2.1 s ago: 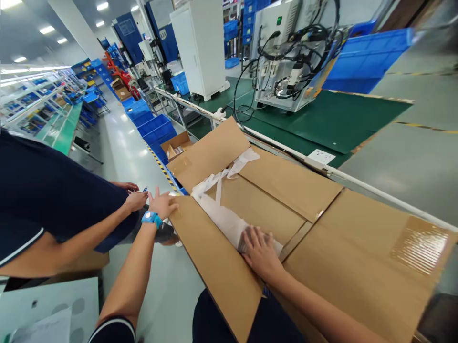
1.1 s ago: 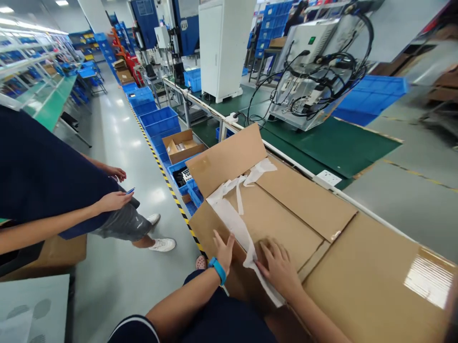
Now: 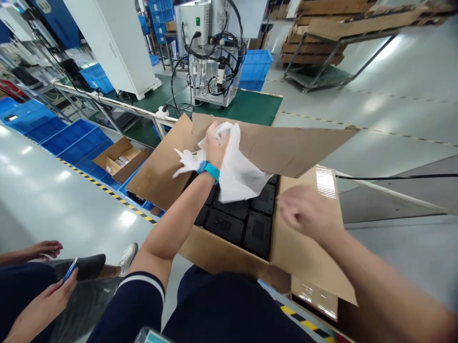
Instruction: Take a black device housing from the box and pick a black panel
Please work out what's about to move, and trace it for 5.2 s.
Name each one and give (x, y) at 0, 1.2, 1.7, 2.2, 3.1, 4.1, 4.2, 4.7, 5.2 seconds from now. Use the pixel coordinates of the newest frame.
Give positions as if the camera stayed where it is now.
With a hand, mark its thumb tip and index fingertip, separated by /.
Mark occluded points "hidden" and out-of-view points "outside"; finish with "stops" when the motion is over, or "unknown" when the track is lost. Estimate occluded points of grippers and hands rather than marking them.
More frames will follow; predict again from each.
flat cardboard divider sheet: (276, 148) (281, 141) (274, 140) (276, 140) (277, 144) (277, 144) (277, 144) (278, 146) (272, 157)
white foam wrapping sheet: (233, 170) (250, 159) (243, 158) (246, 159) (247, 163) (250, 164) (252, 163) (253, 166) (249, 178)
stack of black device housings: (258, 232) (268, 248) (216, 218) stops
left hand: (226, 135)/(217, 128) (240, 129)/(228, 124) (241, 128)/(228, 121) (242, 129)/(227, 122) (240, 135)/(225, 128) (240, 135)/(225, 128) (239, 137)/(225, 130) (239, 138)/(225, 131) (234, 151)/(221, 140)
right hand: (270, 200)/(269, 196) (279, 248)/(278, 245) (224, 239)/(217, 229) (253, 249)/(256, 247) (243, 214)/(245, 207) (246, 246)/(247, 218) (249, 244)/(249, 221) (254, 243)/(248, 238) (245, 247)/(243, 247)

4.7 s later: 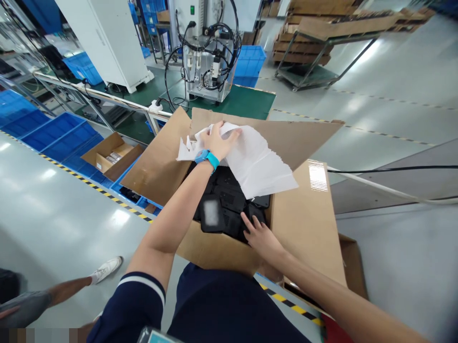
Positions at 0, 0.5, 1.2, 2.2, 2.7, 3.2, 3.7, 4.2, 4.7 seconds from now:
large cardboard box with flaps: (229, 210) (229, 210) (229, 210) (229, 210) (214, 205) (216, 193) (248, 185) stops
flat cardboard divider sheet: (276, 139) (269, 151) (268, 154) (239, 167) (225, 204) hidden hidden hidden hidden
white foam wrapping sheet: (250, 160) (247, 172) (243, 174) (227, 189) (183, 181) stops
stack of black device housings: (212, 213) (212, 213) (212, 213) (266, 246) hidden hidden (113, 284) (62, 273) (85, 222)
left hand: (238, 131)/(224, 124) (234, 144)/(220, 134) (231, 150)/(217, 139) (209, 178)/(207, 160) (165, 267)/(168, 257) (244, 218)/(233, 202) (97, 284)/(113, 265) (57, 266)/(67, 266) (87, 215)/(90, 218)
right hand: (252, 236)/(246, 232) (244, 240)/(241, 240) (264, 236)/(254, 231) (275, 268)/(265, 248) unknown

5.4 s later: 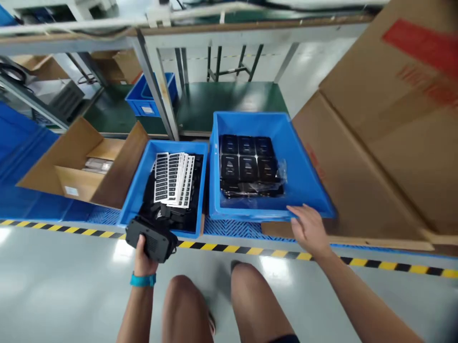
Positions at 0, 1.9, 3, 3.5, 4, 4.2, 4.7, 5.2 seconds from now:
stack of black device housings: (152, 238) (170, 219) stops
clear film sheet of black panels: (248, 158) (248, 158) (249, 159) (252, 150) (250, 158) stops
left hand: (142, 233)/(149, 228) (160, 217)/(166, 207) (163, 218)/(161, 209) (163, 216)/(161, 210) (164, 218)/(163, 210) (165, 216)/(161, 210) (166, 217)/(162, 211) (171, 217)/(163, 210)
right hand: (292, 219)/(285, 208) (255, 185)/(255, 163) (262, 180)/(255, 165) (273, 150)/(272, 148) (256, 168)/(256, 155) (248, 186)/(240, 171) (252, 174)/(242, 162) (257, 162)/(258, 159)

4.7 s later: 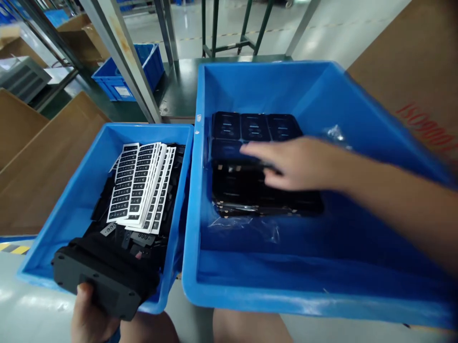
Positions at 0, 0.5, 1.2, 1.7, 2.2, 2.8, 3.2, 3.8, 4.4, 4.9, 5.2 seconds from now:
stack of black device housings: (102, 276) (102, 276) (115, 269) (77, 325) outside outside outside outside outside outside outside
clear film sheet of black panels: (254, 141) (257, 140) (253, 144) (271, 112) outside (202, 315) (220, 336) outside (232, 293) (248, 311) (254, 287)
black printed panel: hidden hidden hidden hidden hidden (302, 333) (333, 342) outside outside outside outside
left hand: (77, 279)/(96, 248) (86, 279)/(96, 248) (104, 267)/(109, 249) unknown
right hand: (269, 177)/(246, 153) (280, 152)/(278, 147) (272, 172)/(264, 156) (330, 112)/(309, 110) unknown

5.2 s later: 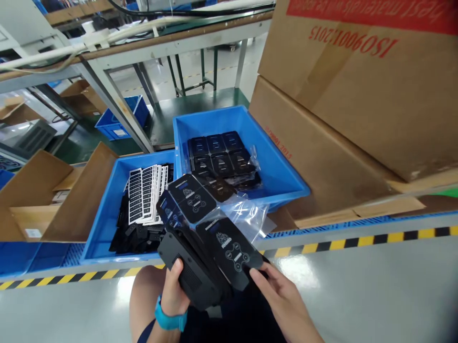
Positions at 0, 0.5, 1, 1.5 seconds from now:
stack of black device housings: (192, 270) (181, 278) (175, 210) (213, 130)
clear film sheet of black panels: (211, 212) (209, 218) (222, 205) (249, 140)
black printed panel: (262, 265) (281, 263) (307, 285) (330, 304)
black printed panel: (231, 250) (247, 257) (291, 276) (334, 294)
left hand: (179, 260)/(183, 250) (171, 258)/(177, 256) (173, 193)/(173, 189) (213, 116)/(221, 121)
right hand: (253, 272)/(249, 273) (272, 270)/(273, 274) unknown

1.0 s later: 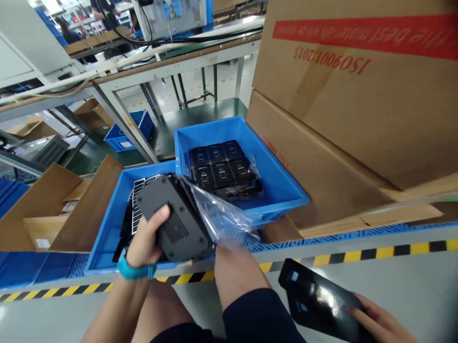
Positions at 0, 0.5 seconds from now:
stack of black device housings: (173, 219) (210, 143)
clear film sheet of black panels: (218, 214) (244, 151)
black printed panel: (313, 299) (342, 322)
black printed panel: (295, 290) (345, 312)
left hand: (170, 204)/(172, 199) (209, 130)/(217, 134)

